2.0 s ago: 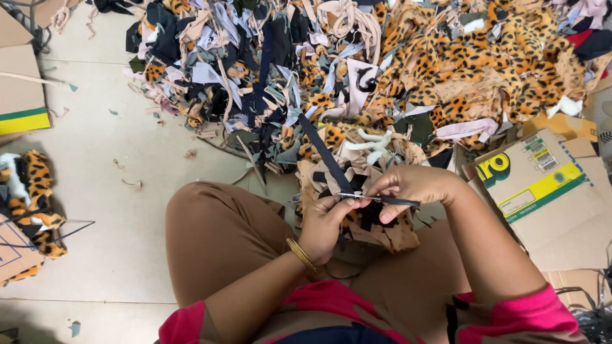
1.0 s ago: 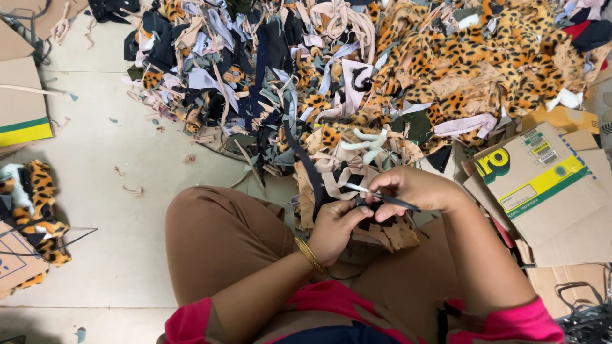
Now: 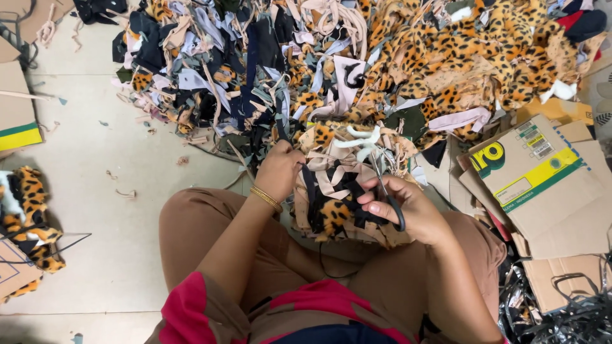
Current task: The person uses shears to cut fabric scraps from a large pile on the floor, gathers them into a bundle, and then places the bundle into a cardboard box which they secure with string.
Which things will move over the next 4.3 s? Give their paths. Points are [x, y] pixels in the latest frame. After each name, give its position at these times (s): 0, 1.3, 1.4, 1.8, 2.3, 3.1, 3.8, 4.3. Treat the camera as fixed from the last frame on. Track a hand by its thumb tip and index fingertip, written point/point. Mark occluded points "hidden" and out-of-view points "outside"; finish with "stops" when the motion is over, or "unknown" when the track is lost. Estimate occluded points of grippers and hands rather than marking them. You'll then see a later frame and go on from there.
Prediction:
black-handled shears: [387, 195] [377, 211] [375, 210] [395, 205] [371, 215] [371, 208] [363, 210] [355, 218]
dark navy fabric strip: [283, 134] [373, 176] [369, 178] [374, 169] [355, 179] [369, 173] [364, 171] [361, 178]
left hand: [299, 165]/[303, 162] [365, 175]/[371, 168] [365, 176]/[361, 167] [343, 159]/[345, 158] [356, 167]/[354, 167] [354, 178]/[351, 182] [350, 189]/[346, 188] [343, 197]/[340, 197]
right hand: [371, 206]/[365, 188] [364, 219]/[355, 200] [362, 219]/[357, 202] [392, 214]/[376, 199] [374, 225]/[356, 219] [368, 215]/[350, 210] [350, 222]/[351, 214] [344, 230]/[345, 223]

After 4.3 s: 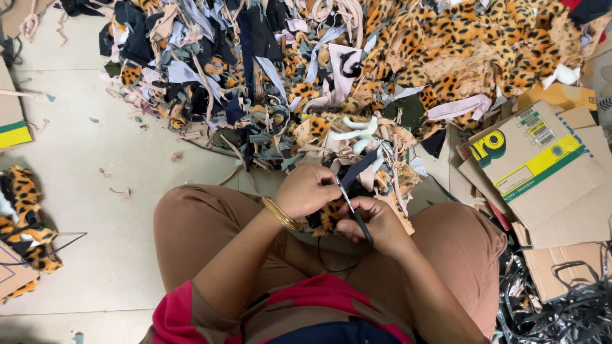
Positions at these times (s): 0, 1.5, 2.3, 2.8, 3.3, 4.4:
black-handled shears: [352, 210] [374, 180] [414, 171] [357, 218] [352, 209] [384, 205]
dark navy fabric strip: [357, 170] [353, 172] [355, 169] [343, 175] [352, 180] [342, 174]
left hand: [339, 190]/[336, 190] [353, 181]/[354, 168] [304, 177]/[299, 179] [316, 175]/[320, 178] [333, 184]/[331, 193] [335, 173]/[334, 176]
right hand: [341, 223]/[341, 215] [350, 185]/[364, 174] [401, 160]/[420, 153] [351, 232]/[350, 219] [345, 216]/[341, 209] [378, 198]/[372, 188]

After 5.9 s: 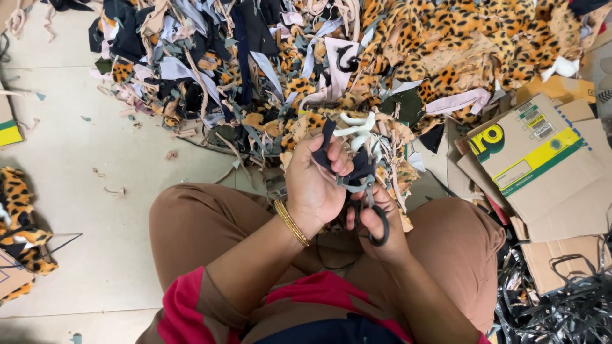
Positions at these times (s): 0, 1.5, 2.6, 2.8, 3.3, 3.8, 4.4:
black-handled shears: [370, 205] [417, 183] [409, 177] [407, 179] [307, 182] hidden hidden
dark navy fabric strip: [337, 161] [354, 166] [354, 166] [354, 166] [354, 166] hidden hidden
small grey fabric scrap: [354, 185] hidden [364, 177] [333, 180] stops
bunch of beige and grey scraps: hidden hidden hidden hidden hidden [252, 140] [253, 106]
left hand: [319, 137]/[325, 147] [352, 190]/[357, 169] [360, 194]/[365, 172] [320, 164]/[324, 157] [316, 178]/[325, 175] [232, 150]/[237, 146] [244, 149]/[249, 148]
right hand: [371, 217]/[355, 198] [396, 182]/[406, 167] [405, 180]/[395, 161] [404, 180]/[398, 162] [313, 200]/[327, 188] [263, 157]/[249, 153] [266, 108]/[267, 107]

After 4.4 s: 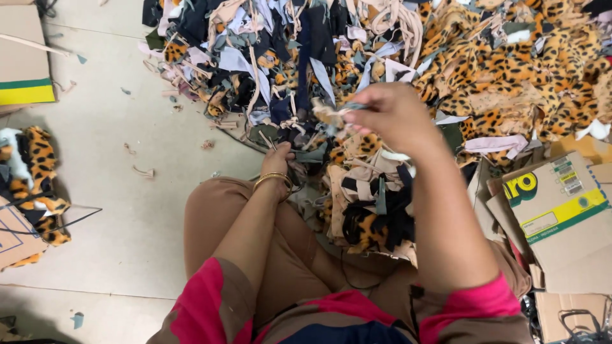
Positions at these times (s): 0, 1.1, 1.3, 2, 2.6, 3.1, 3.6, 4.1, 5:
bunch of beige and grey scraps: [335, 112] [447, 156] hidden hidden hidden hidden hidden hidden hidden
grey-blue fabric piece: [311, 154] [311, 154] [311, 154] [311, 154] [310, 144] [338, 120] [433, 146] [406, 202] [417, 215]
left hand: [286, 144]/[288, 144] [294, 145]/[291, 140] [295, 147]/[295, 140] [297, 156]/[283, 144] [291, 153]/[292, 147] [309, 189]/[307, 177] [314, 180]/[311, 178] [412, 243]/[397, 176] [401, 220]/[407, 216]
right hand: [348, 117]/[349, 116] [451, 152]/[457, 139] [380, 146]/[376, 136] [321, 131]/[317, 128] [319, 138]/[319, 131] [364, 108]/[364, 102] [487, 148]/[483, 129] [425, 201]/[420, 185] [426, 223]/[430, 197]

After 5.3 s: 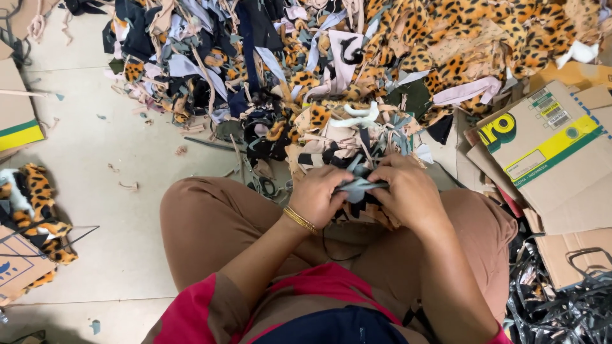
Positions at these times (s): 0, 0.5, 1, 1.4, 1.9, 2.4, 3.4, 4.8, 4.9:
bunch of leopard-print scraps: [454, 46] [454, 46] [454, 46] [454, 46] [454, 46] [454, 46] [454, 46] [444, 37] [429, 30]
left hand: [347, 191]/[348, 173] [341, 193]/[340, 189] [349, 165]/[343, 129] [340, 156]/[341, 128] [340, 160]/[340, 137] [338, 164]/[339, 136] [342, 158]/[340, 129] [403, 61]/[406, 7] [397, 57]/[397, 17]
right hand: [374, 190]/[372, 178] [363, 192]/[360, 184] [352, 146]/[357, 121] [347, 143]/[351, 125] [346, 150]/[349, 130] [350, 130]/[366, 107] [354, 136]/[358, 120] [449, 48]/[508, 37] [438, 45]/[467, 32]

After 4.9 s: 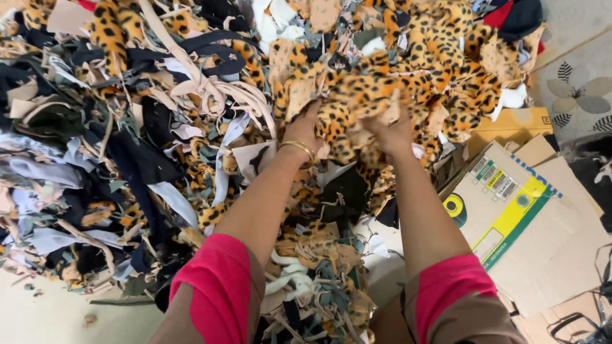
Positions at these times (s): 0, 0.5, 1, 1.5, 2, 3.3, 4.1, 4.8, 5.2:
bunch of leopard-print scraps: [352, 107] [321, 105] [335, 105] [334, 101] [339, 112] [358, 127] [322, 140] stops
round leopard-print fabric piece: hidden hidden hidden hidden hidden [392, 150] [419, 157] [307, 273] [304, 256]
left hand: [325, 142]/[315, 100] [308, 155]/[281, 104] [327, 157]/[324, 112] [358, 144]/[314, 68] [340, 149]/[341, 105] [330, 185]/[322, 169] [360, 201]/[356, 192] [283, 206]/[349, 209] [224, 198]/[301, 200]
right hand: [364, 125]/[393, 100] [347, 126]/[383, 94] [387, 115]/[425, 87] [332, 102]/[337, 85] [390, 97]/[438, 52] [387, 164]/[417, 146] [461, 115]/[455, 130] [391, 238]/[366, 219] [393, 223]/[346, 216]

